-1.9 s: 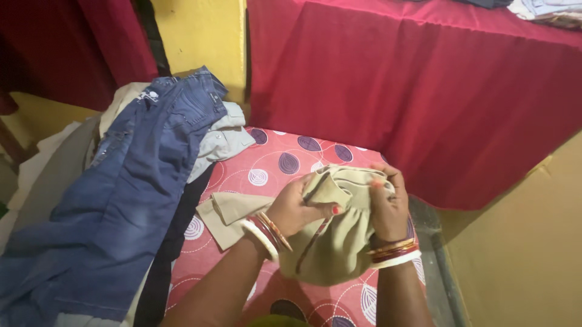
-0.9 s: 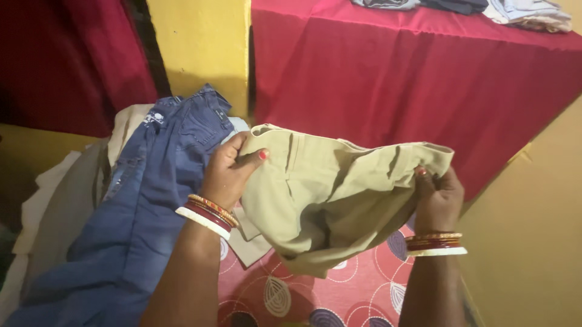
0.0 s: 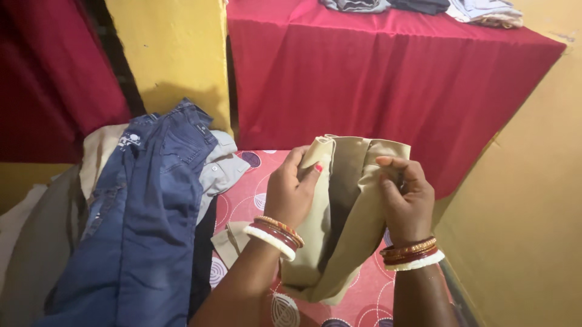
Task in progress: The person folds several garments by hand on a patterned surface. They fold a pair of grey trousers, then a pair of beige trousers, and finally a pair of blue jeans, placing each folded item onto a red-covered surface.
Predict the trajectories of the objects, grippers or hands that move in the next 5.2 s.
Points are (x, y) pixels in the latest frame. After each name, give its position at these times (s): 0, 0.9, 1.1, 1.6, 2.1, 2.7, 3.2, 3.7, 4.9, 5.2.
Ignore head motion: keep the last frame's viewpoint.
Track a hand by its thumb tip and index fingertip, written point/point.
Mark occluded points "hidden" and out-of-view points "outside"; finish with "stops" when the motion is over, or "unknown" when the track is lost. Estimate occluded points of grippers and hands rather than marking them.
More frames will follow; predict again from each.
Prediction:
beige trousers: (344, 218) (396, 174) (405, 162) (320, 234) (307, 230) (313, 228) (313, 231) (314, 236) (324, 241) (337, 230)
left hand: (319, 165)/(314, 148) (313, 216)/(319, 209) (323, 196)/(329, 186) (319, 195)/(310, 156) (297, 180)/(296, 167) (299, 166)/(302, 161) (305, 173)/(308, 170) (304, 175)/(308, 172) (326, 193)/(307, 159) (320, 206)/(311, 171)
right hand: (384, 173)/(384, 163) (476, 121)/(513, 113) (542, 82)/(556, 66) (312, 190)/(309, 161) (317, 210)/(317, 181) (340, 176)/(338, 172) (334, 180)/(337, 162) (323, 185)/(326, 166) (328, 191)/(330, 168) (344, 173)/(352, 155)

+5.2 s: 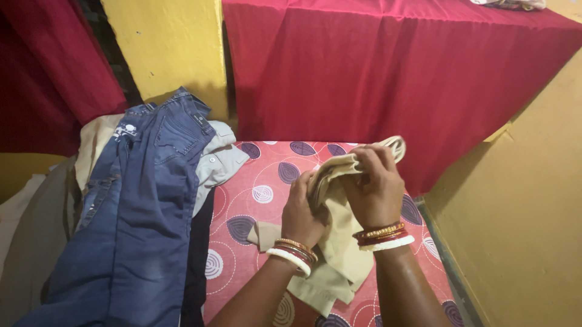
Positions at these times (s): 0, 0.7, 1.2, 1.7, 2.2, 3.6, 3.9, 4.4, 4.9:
beige trousers: (340, 232) (354, 212) (355, 212) (341, 179) (310, 246) (369, 189) (353, 186) (338, 171) (331, 231)
left hand: (323, 206)/(312, 171) (346, 235)/(323, 203) (334, 236)/(331, 219) (267, 183)/(277, 182) (318, 212)/(331, 214) (272, 221)/(269, 217) (249, 209)/(243, 209) (230, 182)/(237, 164) (269, 274)/(272, 269)
right hand: (346, 173)/(354, 155) (394, 139)/(413, 131) (416, 129)/(429, 125) (451, 145)/(471, 139) (327, 224)/(315, 207) (417, 146)/(420, 143) (430, 145)/(435, 146) (429, 137)/(435, 134) (384, 228)/(378, 219)

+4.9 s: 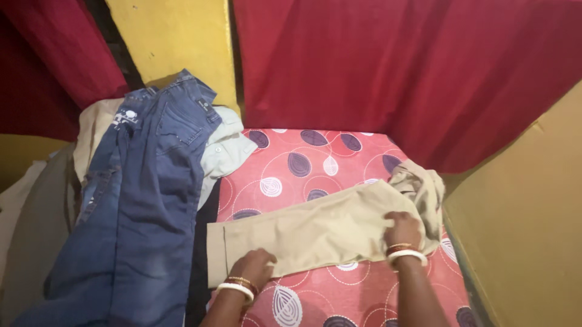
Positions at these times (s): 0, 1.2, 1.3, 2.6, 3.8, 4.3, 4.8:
beige trousers: (336, 227) (353, 220) (353, 224) (347, 224) (350, 223) (333, 228) (327, 234)
left hand: (269, 267)/(272, 262) (230, 264)/(231, 238) (231, 264)/(232, 240) (245, 228)/(249, 210) (294, 235)/(297, 217) (293, 234)/(289, 210) (264, 229)/(259, 208)
right hand: (392, 228)/(386, 217) (247, 259)/(254, 246) (249, 256)/(253, 243) (317, 230)/(312, 221) (299, 230)/(302, 213) (355, 205)/(367, 188) (322, 215)/(330, 195)

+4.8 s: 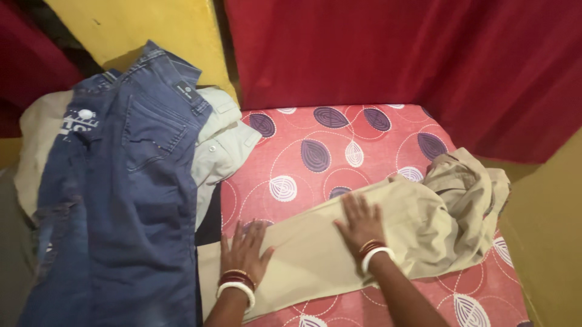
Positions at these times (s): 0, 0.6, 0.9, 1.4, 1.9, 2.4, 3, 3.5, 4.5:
beige trousers: (346, 247) (366, 242) (349, 245) (358, 244) (363, 280) (353, 282) (371, 251) (366, 251) (372, 247)
left hand: (271, 248)/(262, 222) (288, 267)/(282, 240) (267, 255)/(258, 230) (303, 243)/(303, 238) (233, 271)/(240, 250) (313, 269)/(311, 244) (331, 270)/(333, 245) (334, 274)/(334, 245) (346, 266)/(342, 238)
right hand: (337, 222)/(345, 196) (294, 257)/(299, 229) (350, 217)/(359, 194) (383, 210)/(393, 181) (333, 273)/(336, 248) (416, 225)/(414, 217) (342, 250)/(348, 228) (411, 225)/(423, 202) (426, 256)/(427, 245)

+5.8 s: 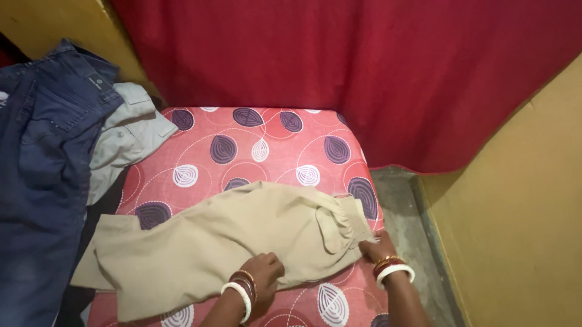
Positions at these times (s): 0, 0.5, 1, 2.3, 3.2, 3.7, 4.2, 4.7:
beige trousers: (246, 241) (236, 239) (248, 216) (243, 205) (245, 207) (240, 205) (246, 200) (233, 206)
left hand: (276, 281)/(281, 272) (279, 263)/(278, 237) (246, 232)/(240, 208) (196, 192)/(194, 189) (236, 210)/(225, 188) (234, 208)/(223, 187) (209, 212)/(201, 192) (134, 243)/(122, 225)
right hand: (362, 244)/(374, 233) (337, 226)/(354, 207) (330, 179)/(346, 167) (284, 147)/(285, 143) (269, 176)/(276, 153) (241, 216)/(244, 192) (282, 191)/(280, 172) (180, 229)/(188, 203)

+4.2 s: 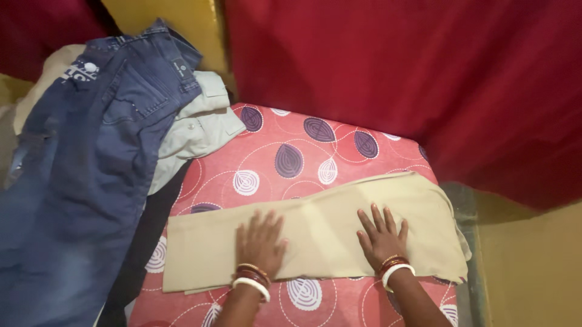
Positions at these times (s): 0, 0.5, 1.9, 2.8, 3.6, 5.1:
beige trousers: (323, 236) (310, 241) (294, 248) (297, 245) (300, 242) (304, 243)
left hand: (284, 242)/(278, 217) (198, 254)/(188, 231) (177, 267)/(190, 251) (171, 246)/(167, 224) (184, 237)/(176, 227) (167, 291)/(185, 250)
right hand: (361, 234)/(361, 211) (248, 251)/(260, 223) (296, 220)/(297, 213) (204, 265)/(209, 255) (194, 262)/(189, 251) (276, 272)/(276, 263)

